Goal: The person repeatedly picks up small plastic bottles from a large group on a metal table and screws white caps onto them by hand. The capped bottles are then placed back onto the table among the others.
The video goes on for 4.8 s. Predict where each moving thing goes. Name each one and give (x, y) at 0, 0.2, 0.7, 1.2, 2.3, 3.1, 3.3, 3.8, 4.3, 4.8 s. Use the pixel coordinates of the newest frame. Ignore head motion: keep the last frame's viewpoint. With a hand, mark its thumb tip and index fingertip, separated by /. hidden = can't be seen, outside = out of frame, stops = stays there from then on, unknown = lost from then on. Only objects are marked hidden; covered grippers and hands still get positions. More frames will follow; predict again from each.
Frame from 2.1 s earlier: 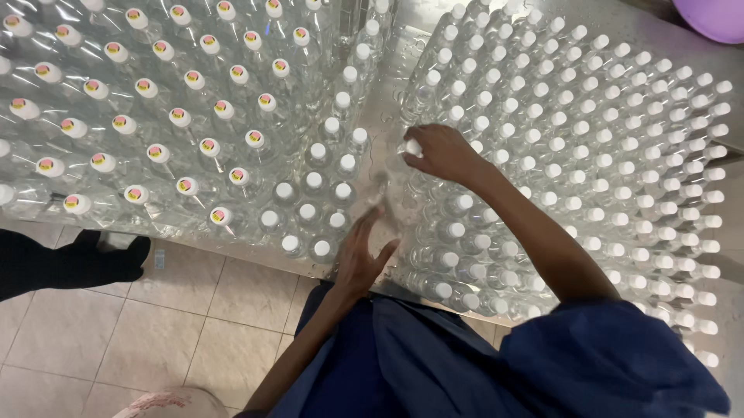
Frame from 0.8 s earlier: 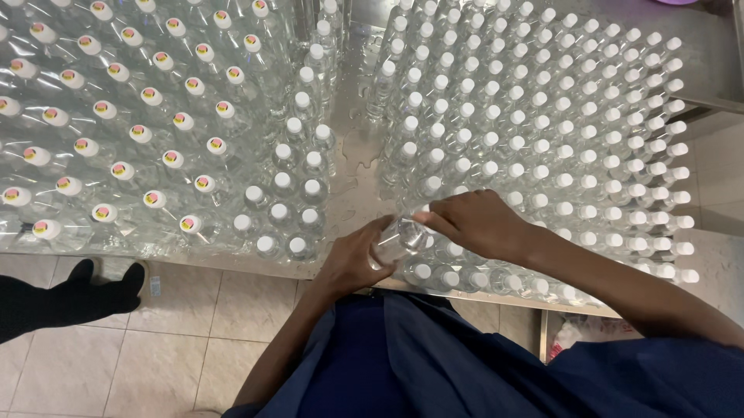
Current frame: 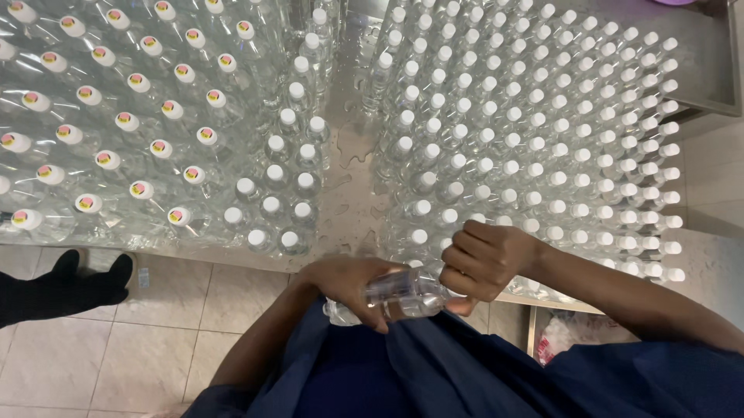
small clear bottle with white cap: (389, 297) (397, 263) (381, 181) (336, 118) (324, 114) stops
small clear bottle with white cap: (377, 84) (377, 84) (377, 84) (377, 84) (369, 170) (386, 223) (388, 226) (385, 264) (389, 285) (379, 205)
left hand: (386, 333)/(408, 295) (405, 290)/(395, 241) (383, 215)/(360, 168) (369, 240)/(348, 190) (400, 205)/(347, 142) (390, 244)/(381, 201) (392, 239)/(384, 204) (392, 299)/(404, 261) (391, 323)/(395, 310) (380, 215)/(384, 183)
right hand: (447, 309)/(462, 273) (433, 221)/(456, 239) (387, 159)/(394, 162) (330, 99)/(339, 90) (378, 166)/(376, 145) (411, 228)/(408, 206) (406, 209)/(439, 227) (410, 268)/(441, 251) (435, 307)/(453, 266) (415, 171)/(421, 197)

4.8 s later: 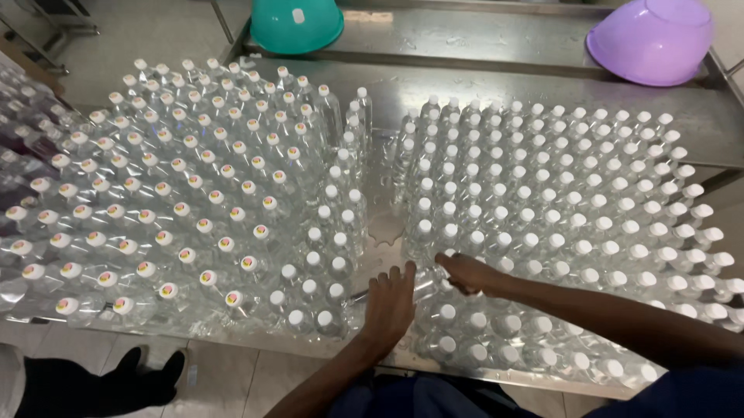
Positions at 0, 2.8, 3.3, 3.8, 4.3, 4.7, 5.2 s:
small clear bottle with white cap: (407, 290) (360, 194) stops
small clear bottle with white cap: (402, 163) (393, 197) (411, 288) (433, 325) (437, 330) (444, 318) (470, 342)
left hand: (407, 298)/(408, 268) (344, 261)/(329, 236) (437, 313)/(415, 276) (446, 353)/(438, 313) (448, 365)/(444, 319) (448, 345)/(440, 303) (478, 376)/(471, 325)
right hand: (434, 255)/(443, 279) (402, 192)/(397, 179) (428, 284)/(417, 269) (449, 337)/(457, 306) (456, 330)/(472, 311) (462, 286)/(488, 309) (493, 306)/(509, 323)

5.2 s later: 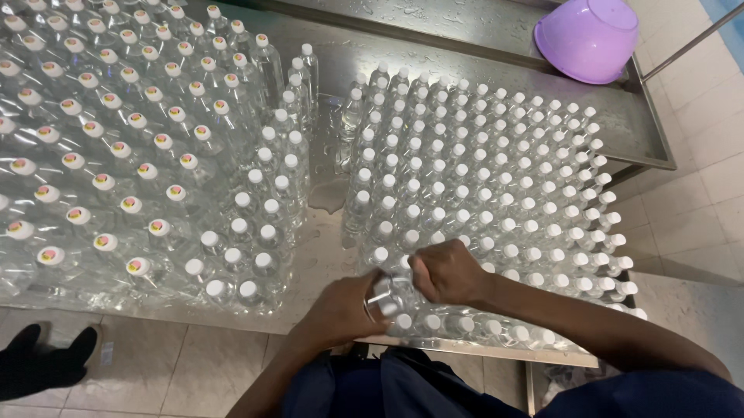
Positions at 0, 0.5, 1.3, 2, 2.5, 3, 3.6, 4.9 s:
small clear bottle with white cap: (386, 297) (368, 216) (304, 130) stops
small clear bottle with white cap: (350, 115) (350, 115) (350, 115) (339, 127) (329, 209) (356, 252) (372, 267) (358, 226)
left hand: (391, 329)/(390, 282) (392, 240)/(347, 197) (328, 268)/(320, 240) (323, 253)/(324, 233) (359, 240)/(330, 193) (363, 278)/(357, 240) (376, 295)/(372, 250) (350, 251)/(346, 210)
right hand: (411, 263)/(425, 279) (367, 194)/(372, 192) (297, 115)/(304, 117) (339, 118)/(341, 107) (331, 197)/(323, 175) (368, 246)/(389, 239) (384, 252)/(401, 246) (365, 195)/(392, 210)

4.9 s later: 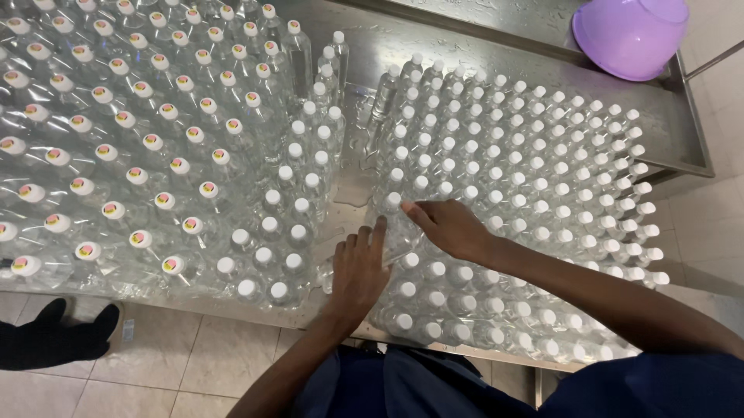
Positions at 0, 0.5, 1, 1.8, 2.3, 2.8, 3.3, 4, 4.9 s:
small clear bottle with white cap: (393, 236) (366, 110) (335, 106) stops
small clear bottle with white cap: (385, 93) (385, 93) (385, 93) (369, 139) (360, 223) (363, 233) (382, 257) (403, 292) (388, 252)
left hand: (381, 258)/(380, 217) (380, 271)/(351, 229) (366, 276)/(353, 240) (361, 239)/(338, 208) (381, 238)/(366, 227) (383, 250)/(366, 234) (400, 281)/(376, 233) (409, 324)/(407, 277) (386, 271)/(389, 231)
right hand: (403, 205)/(430, 221) (363, 85)/(373, 86) (324, 92)/(334, 92) (375, 135)/(380, 120) (414, 194)/(408, 173) (444, 231)/(437, 217) (417, 255)/(409, 236) (431, 287)/(447, 275) (415, 219)/(431, 241)

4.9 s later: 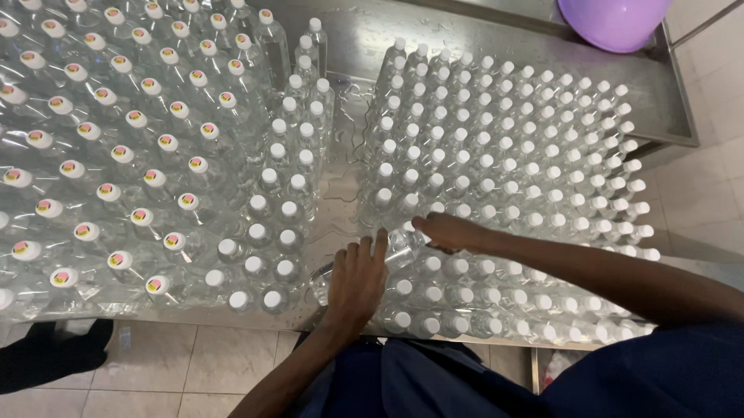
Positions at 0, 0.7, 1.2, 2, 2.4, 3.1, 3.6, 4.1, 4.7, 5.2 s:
small clear bottle with white cap: (381, 258) (364, 200) (340, 77) (326, 90) stops
small clear bottle with white cap: (391, 96) (391, 96) (388, 98) (384, 101) (357, 100) (356, 236) (359, 242) (378, 275) (396, 298) (401, 304)
left hand: (380, 278)/(380, 237) (385, 223)/(348, 187) (370, 266)/(345, 226) (363, 276)/(352, 244) (355, 254)/(333, 222) (372, 252)/(355, 239) (381, 257)/(359, 242) (397, 291)/(373, 246) (398, 310)/(388, 262) (411, 332)/(403, 280)
right hand: (407, 222)/(424, 241) (369, 187)/(381, 183) (338, 63)/(348, 57) (386, 95)/(392, 88) (366, 102)/(367, 88) (427, 191)/(413, 176) (416, 220)/(408, 202) (402, 274)/(411, 247) (420, 287)/(436, 273) (421, 287)/(444, 285)

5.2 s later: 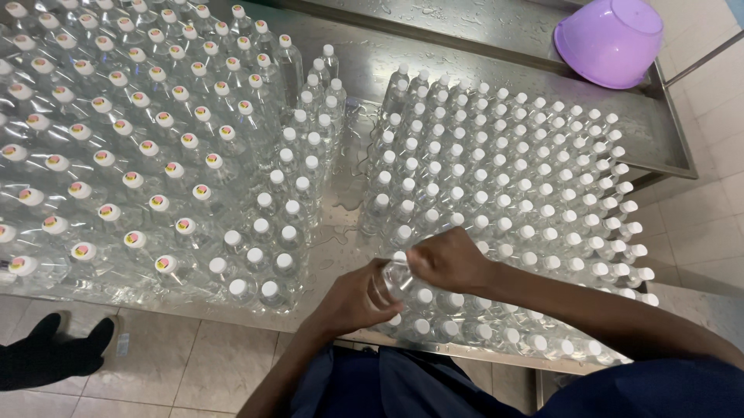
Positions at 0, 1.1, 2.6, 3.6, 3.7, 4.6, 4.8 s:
small clear bottle with white cap: (391, 282) (381, 313) (346, 88) stops
small clear bottle with white cap: (395, 102) (395, 102) hidden (358, 171) (364, 195) (356, 231) (361, 236)
left hand: (400, 314)/(395, 267) (392, 338)/(406, 307) (312, 238)/(295, 207) (379, 220)/(333, 174) (386, 229)/(360, 194) (384, 262)/(351, 230) (390, 269)/(351, 223)
right hand: (410, 271)/(433, 271) (415, 281)/(428, 281) (339, 70)/(346, 72) (365, 142)/(357, 129) (359, 162)/(352, 153) (414, 215)/(410, 200) (400, 229)/(387, 193)

